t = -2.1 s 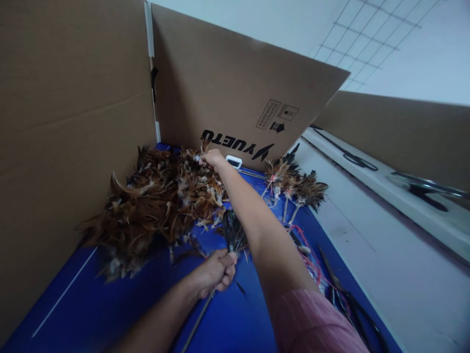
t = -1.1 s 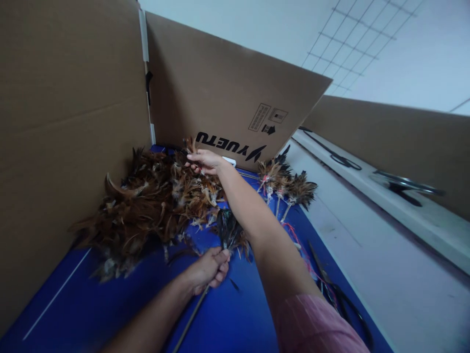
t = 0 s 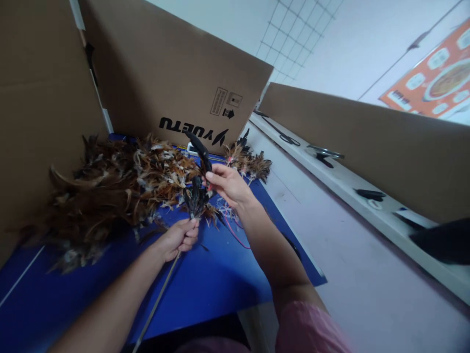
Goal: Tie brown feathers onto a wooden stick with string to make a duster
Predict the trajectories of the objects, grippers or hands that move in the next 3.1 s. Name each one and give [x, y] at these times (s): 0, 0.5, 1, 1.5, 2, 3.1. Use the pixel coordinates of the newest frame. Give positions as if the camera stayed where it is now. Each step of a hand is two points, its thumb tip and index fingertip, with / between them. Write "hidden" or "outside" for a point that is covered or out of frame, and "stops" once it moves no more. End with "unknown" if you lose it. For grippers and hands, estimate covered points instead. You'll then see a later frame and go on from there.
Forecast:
wooden stick with dark feather head: [178, 255] [180, 257] [185, 253] [185, 255] [184, 257] [193, 262]
small black feather tuft: [201, 154] [216, 196] [220, 202] [224, 201] [222, 203] [219, 200]
left hand: [200, 220]/[195, 226] [200, 220]/[198, 227] [203, 222]/[194, 231] [204, 225]/[204, 232] [205, 226]/[204, 233] [211, 230]/[204, 239]
right hand: [204, 175]/[207, 173] [214, 211]/[216, 212] [215, 212]/[216, 214] [213, 216]/[211, 215] [210, 218]/[209, 217] [203, 214]/[192, 225]

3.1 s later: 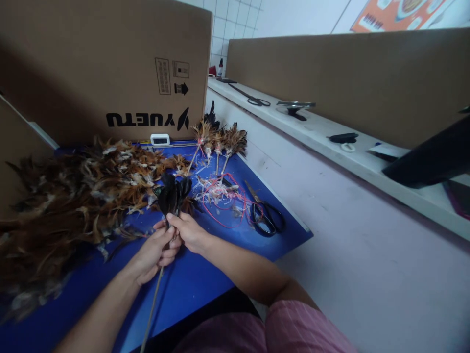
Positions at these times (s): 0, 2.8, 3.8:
wooden stick with dark feather head: [162, 266] [151, 256] [163, 270]
left hand: [178, 226]/[174, 237] [155, 222]/[153, 231] [174, 228]/[172, 247]
right hand: [165, 213]/[158, 226] [195, 270]/[201, 270] [173, 226]/[176, 230]

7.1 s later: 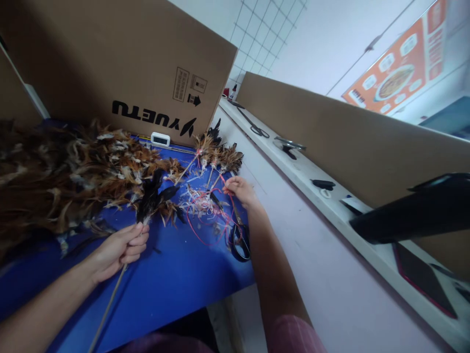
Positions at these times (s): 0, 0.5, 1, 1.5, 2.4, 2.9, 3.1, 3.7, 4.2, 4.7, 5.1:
red string: [216, 191] [187, 227] [158, 247] [159, 250] [167, 256] [166, 257] [160, 243] [159, 246] [158, 247] [164, 241] [157, 253]
right hand: [224, 185]/[225, 184] [191, 211]/[191, 216] [162, 233]/[161, 237] [156, 235]/[155, 238] [150, 240]/[156, 244] [149, 243]/[154, 244] [155, 241]/[158, 242] [160, 233]/[155, 244] [156, 237]/[150, 247] [166, 233]/[165, 245] [154, 244]/[156, 257]

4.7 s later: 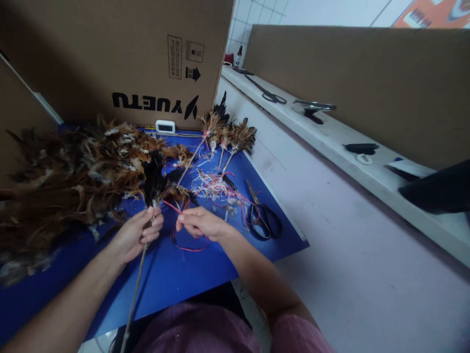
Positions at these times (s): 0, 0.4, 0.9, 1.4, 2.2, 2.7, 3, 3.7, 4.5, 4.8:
wooden stick with dark feather head: [145, 249] [146, 249] [132, 240] [108, 233] [107, 231] [107, 230] [107, 230] [110, 237] [116, 243] [117, 242]
red string: [177, 226] [173, 237] [188, 210] [201, 177] [198, 148] [197, 142] [180, 175] [157, 183] [138, 189] [155, 177]
left hand: [158, 210]/[158, 215] [159, 211]/[158, 218] [143, 205]/[136, 208] [113, 194]/[106, 199] [112, 194]/[105, 197] [110, 193]/[105, 196] [111, 193]/[106, 196] [116, 195]/[112, 198] [127, 199]/[126, 202] [128, 197]/[124, 200]
right hand: [179, 218]/[179, 229] [170, 229]/[173, 240] [200, 212]/[203, 221] [245, 166]/[247, 175] [259, 108]/[256, 112] [247, 94]/[239, 94] [215, 153]/[203, 144] [156, 184]/[156, 189] [137, 191]/[143, 201] [160, 173]/[163, 181]

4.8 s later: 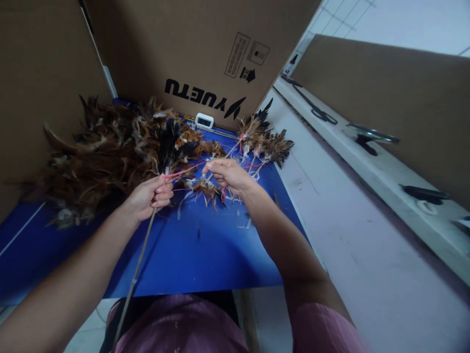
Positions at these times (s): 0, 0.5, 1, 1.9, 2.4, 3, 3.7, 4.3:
wooden stick with dark feather head: [152, 218] [153, 218] [155, 220] [157, 216] [158, 216] [159, 219] [160, 222] [161, 223]
red string: [198, 167] [222, 164] [185, 174] [266, 189] [247, 172] [209, 188] [198, 186] [195, 184]
left hand: [168, 178]/[166, 181] [168, 178]/[165, 183] [171, 182]/[170, 186] [169, 182]/[174, 185] [171, 183]/[175, 187] [175, 183]/[175, 190] [176, 185]/[179, 191] [178, 188]/[180, 193]
right hand: [205, 164]/[205, 172] [226, 160]/[227, 157] [180, 184]/[180, 186] [274, 196]/[269, 187] [260, 170]/[256, 171] [214, 193]/[212, 192] [205, 180]/[203, 186] [204, 175]/[203, 179]

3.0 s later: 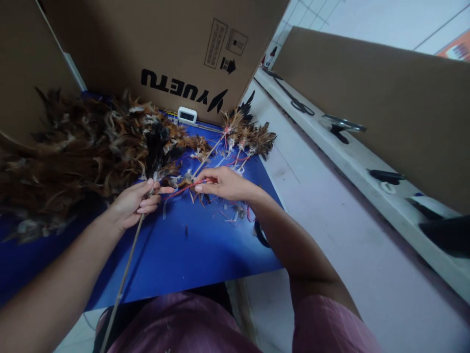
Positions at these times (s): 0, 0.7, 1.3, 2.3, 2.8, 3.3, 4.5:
wooden stick with dark feather head: [140, 222] [142, 224] [143, 225] [143, 224] [142, 229] [147, 225] [134, 265]
red string: [192, 184] [181, 184] [178, 181] [174, 184] [183, 190] [188, 209] [172, 241]
left hand: [157, 183]/[157, 189] [158, 184]/[161, 191] [160, 187]/[162, 193] [165, 188]/[160, 195] [170, 192]/[163, 201] [177, 210]/[172, 217] [178, 244]/[167, 257]
right hand: [197, 189]/[196, 188] [187, 177]/[185, 184] [185, 172]/[186, 176] [185, 182]/[185, 185] [194, 188]/[196, 191] [222, 193]/[223, 196] unknown

